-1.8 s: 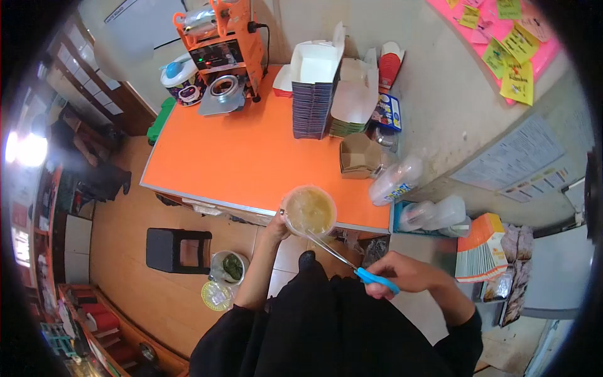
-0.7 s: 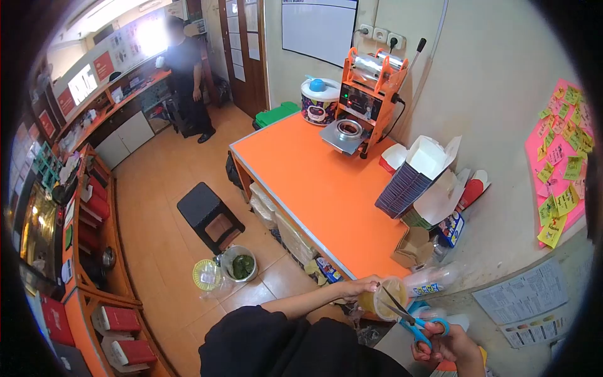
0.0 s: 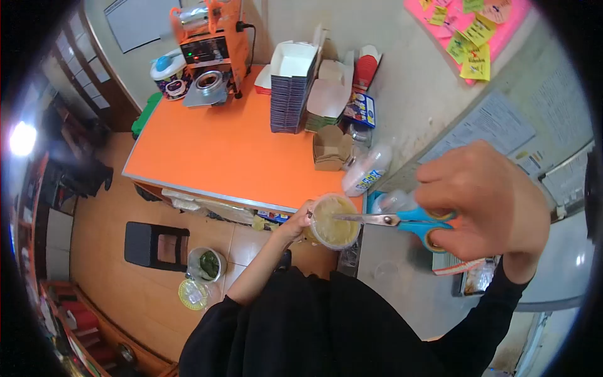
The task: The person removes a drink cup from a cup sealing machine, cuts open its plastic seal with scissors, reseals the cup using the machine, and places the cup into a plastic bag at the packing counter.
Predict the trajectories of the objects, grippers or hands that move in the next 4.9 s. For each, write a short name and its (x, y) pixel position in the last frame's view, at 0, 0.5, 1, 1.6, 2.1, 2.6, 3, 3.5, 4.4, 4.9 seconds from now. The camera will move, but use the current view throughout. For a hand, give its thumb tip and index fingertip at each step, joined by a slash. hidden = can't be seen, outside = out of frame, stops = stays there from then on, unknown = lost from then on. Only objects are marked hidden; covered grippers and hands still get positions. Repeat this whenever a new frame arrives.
blue-handled scissors: (398, 221) (407, 215) (391, 229) (416, 234) (416, 240) (429, 237) (442, 253) (434, 265) (429, 264) (446, 269)
clear plastic cup with film seal: (334, 221) (339, 232) (346, 241) (356, 249) (366, 250) (371, 241) (371, 244) (377, 261) (376, 265) (372, 264)
left hand: (311, 220)/(335, 200) (317, 230)/(342, 210) (322, 237)/(350, 216) (337, 243)/(356, 225) (347, 243)/(367, 231) (349, 234)/(372, 220) (350, 239)/(372, 219) (357, 257)/(380, 240) (353, 264)/(377, 245) (354, 263)/(375, 241)
right hand: (444, 227)/(454, 206) (447, 225)/(460, 204) (426, 232)/(435, 211) (452, 242)/(467, 219) (443, 246)/(458, 228) (466, 253)/(480, 235) (474, 270)/(483, 245) (460, 281)/(470, 262) (459, 284)/(469, 263) (475, 294)/(486, 267)

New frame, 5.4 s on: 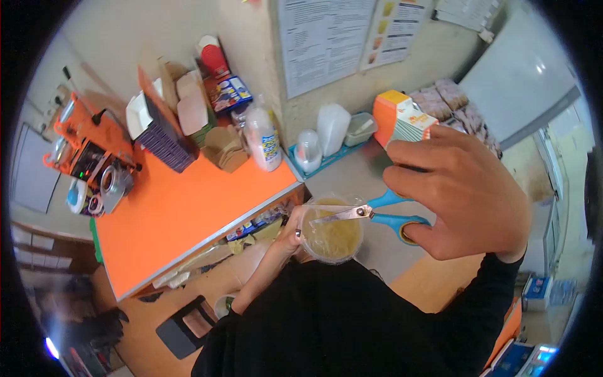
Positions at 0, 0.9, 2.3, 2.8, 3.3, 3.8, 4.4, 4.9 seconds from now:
blue-handled scissors: (369, 212) (499, 233) hidden hidden hidden (389, 213) stops
clear plastic cup with film seal: (331, 230) (354, 254) (371, 200) (363, 194) (362, 198) (377, 196) (394, 198) (373, 227)
left hand: (293, 236)/(321, 204) (346, 230)/(372, 229) (361, 207)/(374, 186) (357, 210)/(366, 196) (354, 216)/(358, 188) (380, 217)/(376, 193) (372, 226)/(361, 197) (371, 224)/(373, 204)
right hand: (420, 219)/(415, 190) (496, 239)/(508, 228) (376, 195)/(386, 188) (373, 190)/(380, 197) (373, 206)/(373, 196) (366, 212)/(383, 191) (385, 238)/(387, 220) (376, 211)/(384, 211)

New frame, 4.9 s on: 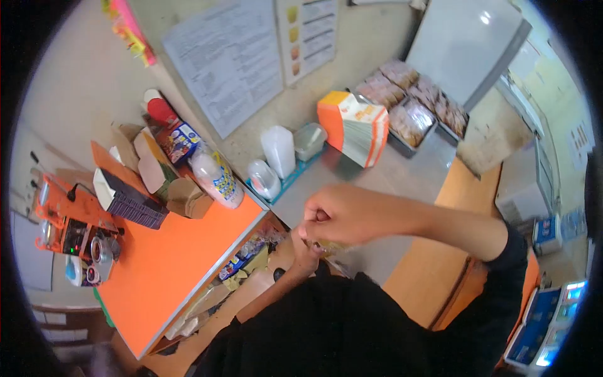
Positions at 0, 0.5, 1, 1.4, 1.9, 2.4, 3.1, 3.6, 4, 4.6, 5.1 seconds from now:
clear plastic cup with film seal: (328, 245) (316, 244) (295, 236) (313, 240) (311, 239) (301, 250) (310, 234) (318, 233) (321, 237) (322, 225) (333, 229)
left hand: (320, 245)/(325, 220) (297, 256)/(308, 221) (286, 251)/(291, 216) (296, 263)/(298, 216) (297, 262)/(300, 216) (302, 263)/(303, 222) (302, 261)/(304, 220) (309, 262)/(305, 218) (309, 265)/(309, 217) (312, 255)/(307, 213) (324, 253)/(316, 211)
right hand: (308, 236)/(321, 233) (300, 253)/(288, 249) (268, 226)/(272, 221) (284, 194)/(289, 197) (298, 227)/(288, 214) (294, 242)/(294, 228) (321, 228)/(328, 224) (348, 238)/(352, 239) (345, 236)/(349, 241) (332, 242)/(349, 237) (321, 265)/(352, 241)

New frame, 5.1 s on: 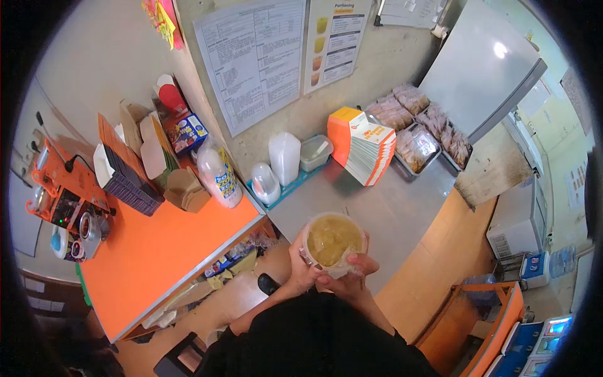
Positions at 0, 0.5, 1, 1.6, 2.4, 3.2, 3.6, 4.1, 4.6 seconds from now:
clear plastic cup with film seal: (334, 242) (354, 249) (348, 250) (345, 245) (336, 236) (339, 219) (345, 215) (351, 215) (354, 212)
clear plastic cup: hidden (312, 236) (312, 236) (319, 234) (323, 238) (326, 222) (331, 219) stops
left hand: (323, 265)/(317, 222) (341, 266)/(341, 232) (336, 265)/(334, 239) (322, 250)/(314, 217) (334, 251)/(328, 222) (344, 238)/(334, 194) (349, 238)/(341, 194) (353, 238)/(345, 194) (351, 236)/(335, 188)
right hand: (318, 276)/(351, 256) (336, 272)/(351, 247) (328, 266)/(353, 263) (335, 261)/(349, 249) (342, 246)/(331, 233) (355, 231)/(321, 206) (357, 227)/(331, 197) (344, 223)/(335, 199) (346, 216)/(334, 196)

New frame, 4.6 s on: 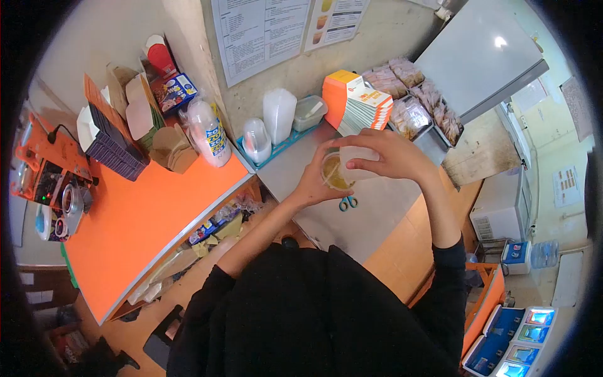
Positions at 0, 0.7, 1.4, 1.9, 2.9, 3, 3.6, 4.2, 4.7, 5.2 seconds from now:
clear plastic cup with film seal: (359, 163) (369, 163) (371, 164) (379, 161) (377, 163) (352, 171) (307, 169) (298, 169) stops
clear plastic cup: (335, 172) (344, 175) (343, 176) (345, 177) (314, 176) (302, 179) (197, 201) (168, 209) (127, 230) (57, 216)
left hand: (351, 192)/(336, 141) (361, 196)/(349, 146) (362, 197)/(352, 152) (361, 197)/(350, 157) (332, 198)/(311, 150) (320, 197)/(296, 153) (212, 198)/(183, 194) (178, 202)/(155, 204) (132, 224)/(114, 229) (60, 209)/(46, 214)
right hand: (352, 167)/(339, 146) (361, 174)/(349, 143) (361, 174)/(355, 135) (368, 175)/(366, 132) (396, 160)/(379, 145) (366, 169)/(358, 154) (305, 185)/(315, 164) (310, 166)/(303, 154) (303, 161)/(300, 151) (287, 150)/(295, 148)

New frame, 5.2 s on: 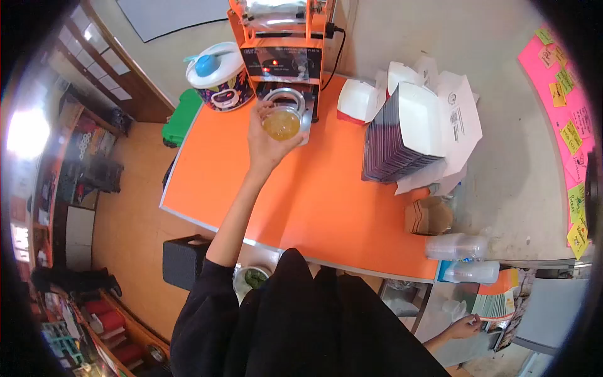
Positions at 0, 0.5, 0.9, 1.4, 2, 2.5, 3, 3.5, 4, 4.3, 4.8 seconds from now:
clear plastic cup: (281, 123) (281, 90) (284, 101) (284, 103) (262, 99) stops
metal sliding tray of the cup sealer: (285, 111) (285, 111) (285, 111) (285, 111) (283, 119) (285, 118) (286, 109) (288, 102) stops
sealing film roll with orange knobs: (277, 13) (277, 13) (277, 13) (277, 13) (264, 4) (270, 9) (318, 0) (258, 16) (279, 14) (306, 0) outside
left hand: (305, 135)/(272, 106) (301, 88)/(271, 75) (305, 102)/(277, 91) (305, 104)/(275, 91) (278, 142)/(278, 143) (279, 143)/(277, 143) (282, 131)/(278, 130) (284, 122)/(280, 120) stops
right hand: (476, 315)/(477, 316) (505, 263)/(507, 264) (492, 198)/(493, 195) (458, 173)/(460, 167) (264, 21)/outside (256, 20)/(249, 2) outside (244, 31)/(244, 10) (255, 19)/(262, 7) outside outside

